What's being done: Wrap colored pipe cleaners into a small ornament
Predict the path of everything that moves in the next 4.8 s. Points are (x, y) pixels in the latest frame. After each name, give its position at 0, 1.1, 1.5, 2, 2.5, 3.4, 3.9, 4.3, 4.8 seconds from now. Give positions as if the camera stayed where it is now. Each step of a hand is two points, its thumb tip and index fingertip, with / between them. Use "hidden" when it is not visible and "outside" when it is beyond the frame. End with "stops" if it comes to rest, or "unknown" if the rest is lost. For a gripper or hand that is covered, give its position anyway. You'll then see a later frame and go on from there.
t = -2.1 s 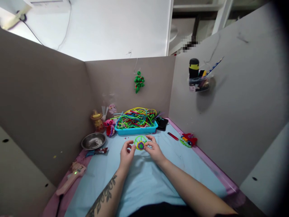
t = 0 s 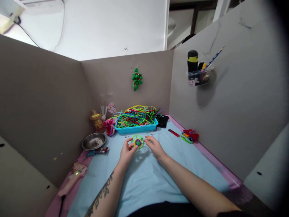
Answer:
multicolored pipe cleaner ornament: (138, 142) (133, 142) (131, 144) (132, 144) (134, 145) (135, 145) (137, 145) (135, 140) (133, 131)
blue pipe cleaner: hidden hidden hidden hidden hidden (141, 116) (158, 101) (183, 143) (175, 149)
left hand: (138, 146)/(133, 139) (130, 142)/(127, 141) (129, 143)/(126, 145) (129, 143)/(127, 143) (131, 143)/(129, 144) (131, 143)/(129, 144) (135, 145)/(133, 143) (132, 139)/(128, 137) (130, 130)/(127, 131)
right hand: (145, 140)/(144, 141) (163, 122)/(162, 123) (145, 124)/(144, 125) (143, 109)/(142, 108) (146, 119)/(145, 119) (143, 117)/(141, 116) (159, 101)/(159, 102) (182, 141)/(183, 141) (177, 151)/(178, 152)

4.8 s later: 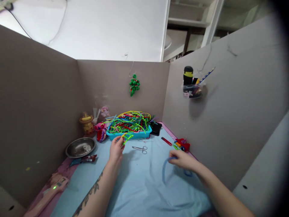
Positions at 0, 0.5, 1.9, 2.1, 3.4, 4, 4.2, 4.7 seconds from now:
multicolored pipe cleaner ornament: (127, 138) (127, 142) (133, 143) (135, 144) stops
blue pipe cleaner: (168, 160) (141, 131) (147, 143) (143, 142) stops
left hand: (123, 137)/(120, 137) (125, 144)/(124, 141) (136, 149)/(137, 148) (135, 147)/(137, 147) (137, 151)/(134, 140) (136, 151)/(132, 140) (135, 150)/(131, 141) (134, 150)/(132, 143)
right hand: (170, 161)/(171, 162) (144, 131)/(142, 133) (134, 156)/(132, 151) (137, 151)/(135, 150) (142, 148)/(139, 150) stops

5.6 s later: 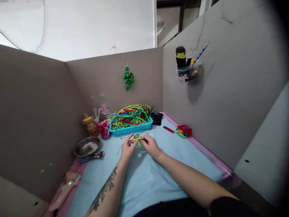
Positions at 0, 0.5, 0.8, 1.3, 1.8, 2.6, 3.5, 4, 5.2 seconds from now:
blue pipe cleaner: (141, 140) (141, 142) (140, 143) (142, 143) (140, 144) (141, 147) (142, 142) stops
left hand: (138, 141)/(134, 134) (138, 142)/(136, 137) (139, 143)/(137, 138) (136, 140)/(136, 138) (137, 141)/(138, 139) (137, 142)/(138, 139) (138, 142)/(135, 137) stops

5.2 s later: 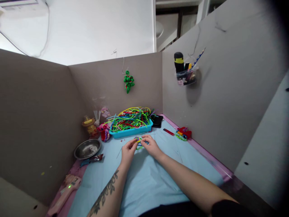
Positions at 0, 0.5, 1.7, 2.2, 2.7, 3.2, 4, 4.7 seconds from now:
multicolored pipe cleaner ornament: (139, 142) (135, 140) (112, 136) (119, 137) (130, 140) (140, 143) (141, 141) (139, 140)
blue pipe cleaner: (143, 143) (142, 138) (131, 130) (137, 136) (140, 126) (148, 134) (151, 136) (147, 140)
left hand: (138, 143)/(137, 140) (131, 140)/(130, 136) (110, 136)/(107, 135) (116, 137)/(114, 134) (128, 139)/(127, 136) (136, 142)/(136, 139) (138, 143)/(138, 140) (138, 145)/(138, 142)
right hand: (142, 142)/(141, 142) (143, 143)/(142, 144) (148, 136)/(149, 138) (154, 138)/(153, 137) (147, 137)/(147, 138) (143, 142)/(142, 141) unknown

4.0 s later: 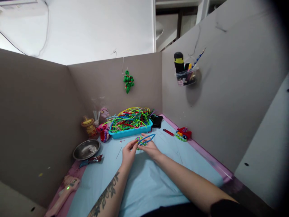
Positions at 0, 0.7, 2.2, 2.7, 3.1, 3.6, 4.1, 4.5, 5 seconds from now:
multicolored pipe cleaner ornament: (141, 141) (139, 140) (137, 137) (134, 138) (137, 141) stops
blue pipe cleaner: (150, 136) (147, 140) (141, 140) (138, 140) (139, 143) (141, 141) (138, 142) (139, 141) (130, 156)
left hand: (138, 144)/(138, 140) (138, 145)/(137, 143) (131, 140)/(132, 135) (130, 141)/(129, 136) (132, 142)/(133, 139) (134, 143)/(132, 141) stops

